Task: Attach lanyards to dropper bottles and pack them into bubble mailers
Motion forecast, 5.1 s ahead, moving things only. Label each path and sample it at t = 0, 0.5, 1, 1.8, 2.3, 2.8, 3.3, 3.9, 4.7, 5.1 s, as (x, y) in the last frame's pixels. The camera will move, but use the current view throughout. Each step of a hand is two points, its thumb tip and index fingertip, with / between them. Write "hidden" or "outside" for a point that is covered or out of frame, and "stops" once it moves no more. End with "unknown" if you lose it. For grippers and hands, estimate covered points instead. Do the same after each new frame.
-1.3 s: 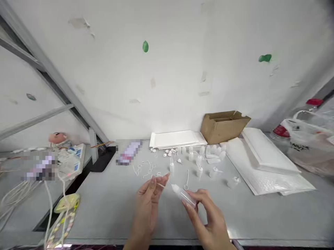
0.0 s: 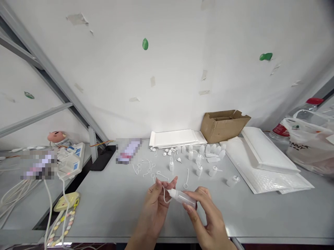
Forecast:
translucent dropper bottle with white cap and lanyard: (182, 198) (182, 197) (181, 198) (182, 196) (180, 197) (181, 197) (182, 197) (181, 190) (167, 180) (163, 160)
left hand: (159, 178)/(166, 184) (161, 179)/(169, 185) (161, 180)/(166, 187) (170, 183)/(173, 187) (157, 178)/(166, 185) (162, 180)/(168, 187) (167, 183)/(169, 187) (159, 176)/(172, 179) (165, 178)/(163, 173) (163, 160)/(165, 155)
right hand: (189, 206)/(184, 197) (188, 205)/(184, 198) (188, 206)/(183, 197) (188, 204)/(183, 197) (186, 205)/(182, 198) (186, 205)/(182, 198) (186, 206)/(182, 199) (187, 195)/(181, 191) (183, 191)/(175, 185) (187, 192)/(182, 187)

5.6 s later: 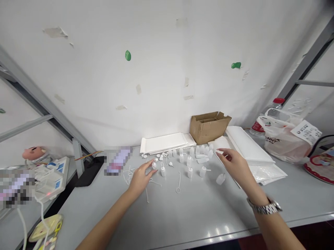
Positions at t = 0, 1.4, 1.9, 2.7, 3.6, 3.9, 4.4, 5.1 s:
translucent dropper bottle: hidden (183, 202) (183, 204) (179, 203) (167, 203) (169, 202) (173, 201) (172, 199)
thin white plastic lanyard: hidden hidden (145, 180) (146, 181) (164, 193) (166, 193) (170, 194) (170, 192)
left hand: (155, 170)/(155, 160) (144, 169)/(145, 168) (148, 178)/(148, 177) (147, 182)/(147, 178) (164, 188)/(165, 189) (162, 190)/(167, 191) (166, 190)/(169, 188) (166, 189)/(170, 189)
right hand: (218, 153)/(217, 151) (185, 204)/(181, 201) (181, 208)/(182, 207) (177, 206)/(180, 211) (165, 210)/(165, 215) (167, 207)/(171, 215) (173, 203)/(169, 200) (174, 203)/(167, 197)

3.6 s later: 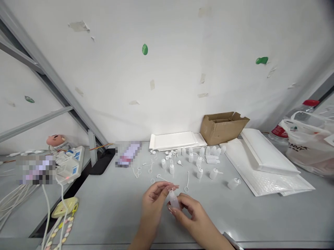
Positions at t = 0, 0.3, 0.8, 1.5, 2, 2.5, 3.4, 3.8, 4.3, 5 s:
thin white plastic lanyard: (172, 190) (173, 191) (177, 191) (178, 190) (179, 200) hidden hidden hidden hidden hidden
left hand: (172, 185)/(172, 186) (170, 186)/(174, 189) (174, 188)/(177, 186) (174, 186)/(178, 187) (178, 189)/(181, 193) (175, 188)/(180, 186) (172, 190)/(178, 186) (177, 193)/(179, 188) (171, 189)/(177, 186) (165, 185)/(173, 182)
right hand: (171, 207)/(171, 211) (174, 204)/(177, 213) (180, 201)/(177, 197) (182, 201)/(175, 194) (177, 198)/(181, 219) (177, 202)/(174, 200) (182, 205)/(176, 194) (177, 199)/(175, 210) (176, 197)/(175, 214) (172, 202)/(170, 192)

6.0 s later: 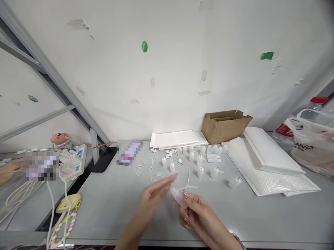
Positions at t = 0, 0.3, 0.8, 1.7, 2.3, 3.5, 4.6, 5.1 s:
translucent dropper bottle: (180, 198) (182, 201) (183, 198) (182, 194) (181, 196) (177, 188) (178, 194) (177, 192)
thin white plastic lanyard: (187, 187) (189, 197) (193, 197) (170, 209) (170, 209) (169, 201) (165, 206) hidden
small white dropper cap: (154, 151) (154, 151) (153, 151) (170, 188) (169, 189) (165, 188) stops
left hand: (169, 184)/(174, 178) (155, 154)/(156, 149) (154, 153)/(154, 153) (169, 187)/(170, 185) (171, 188)/(173, 185) (163, 184)/(165, 182) (166, 186)/(167, 185) (164, 186)/(165, 185)
right hand: (184, 192)/(179, 208) (186, 195)/(178, 208) (187, 195)/(181, 205) (183, 201)/(179, 189) (185, 202)/(178, 190) (176, 188)/(173, 193) (181, 200)/(176, 190) (178, 195)/(177, 188)

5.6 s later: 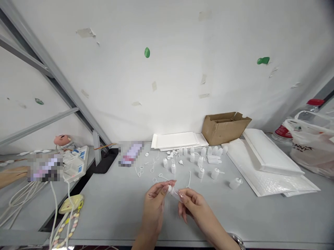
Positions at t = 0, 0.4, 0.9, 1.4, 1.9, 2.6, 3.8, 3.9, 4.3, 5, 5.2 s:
translucent dropper bottle: (177, 194) (176, 192) (181, 194) (178, 192) (178, 192) (181, 202) (178, 198) (176, 203) (186, 188) (181, 195) (181, 195)
thin white plastic lanyard: hidden hidden (177, 209) (176, 206) (175, 204) (177, 209) (176, 207) (181, 191) (169, 183) (165, 181) (165, 184)
small white dropper cap: (170, 188) (169, 188) (172, 191) (168, 187) (169, 188) (173, 195) (170, 193) (168, 198) (177, 182) (173, 189) (173, 189)
left hand: (168, 185)/(169, 185) (168, 184)/(171, 184) (172, 189)/(172, 190) (165, 183)/(166, 183) (166, 184)/(167, 184) (171, 192)/(171, 191) (167, 188)/(167, 191) (169, 193)/(167, 199) (166, 184)/(169, 174) (167, 180)/(166, 172) (162, 178)/(162, 172)
right hand: (178, 191)/(177, 200) (179, 188)/(179, 200) (183, 180)/(184, 206) (178, 196)/(175, 189) (177, 194)/(178, 194) (181, 183)/(178, 208) (175, 201)/(177, 201) (178, 201)/(178, 212) (184, 188)/(184, 196) (179, 199)/(182, 205) (180, 198)/(183, 206)

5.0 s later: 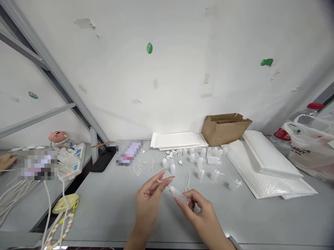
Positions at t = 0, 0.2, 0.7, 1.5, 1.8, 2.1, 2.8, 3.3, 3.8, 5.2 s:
translucent dropper bottle: (180, 195) (179, 196) (177, 194) (178, 198) (178, 198) (179, 200) (180, 198) (178, 199) (165, 189) (141, 153)
thin white plastic lanyard: (163, 181) (164, 184) (160, 185) (160, 193) (160, 193) (161, 196) (163, 191) (162, 195) (155, 187) hidden
small white dropper cap: (171, 189) (171, 189) (169, 188) (169, 191) (169, 191) (169, 193) (170, 190) (169, 193) (159, 186) hidden
left hand: (166, 180)/(164, 172) (160, 178)/(160, 171) (155, 179)/(157, 175) (162, 183)/(163, 179) (162, 181)/(163, 179) (162, 182)/(167, 182) (158, 179)/(170, 180) (164, 183)/(169, 186) (161, 186)/(161, 183) (147, 150)/(145, 143)
right hand: (177, 199)/(181, 206) (178, 199)/(182, 206) (177, 199)/(178, 204) (177, 203)/(176, 201) (177, 204)/(176, 202) (178, 209)/(176, 202) (178, 202)/(176, 203) (178, 204)/(175, 206) (173, 200)/(169, 192) (178, 203)/(172, 195)

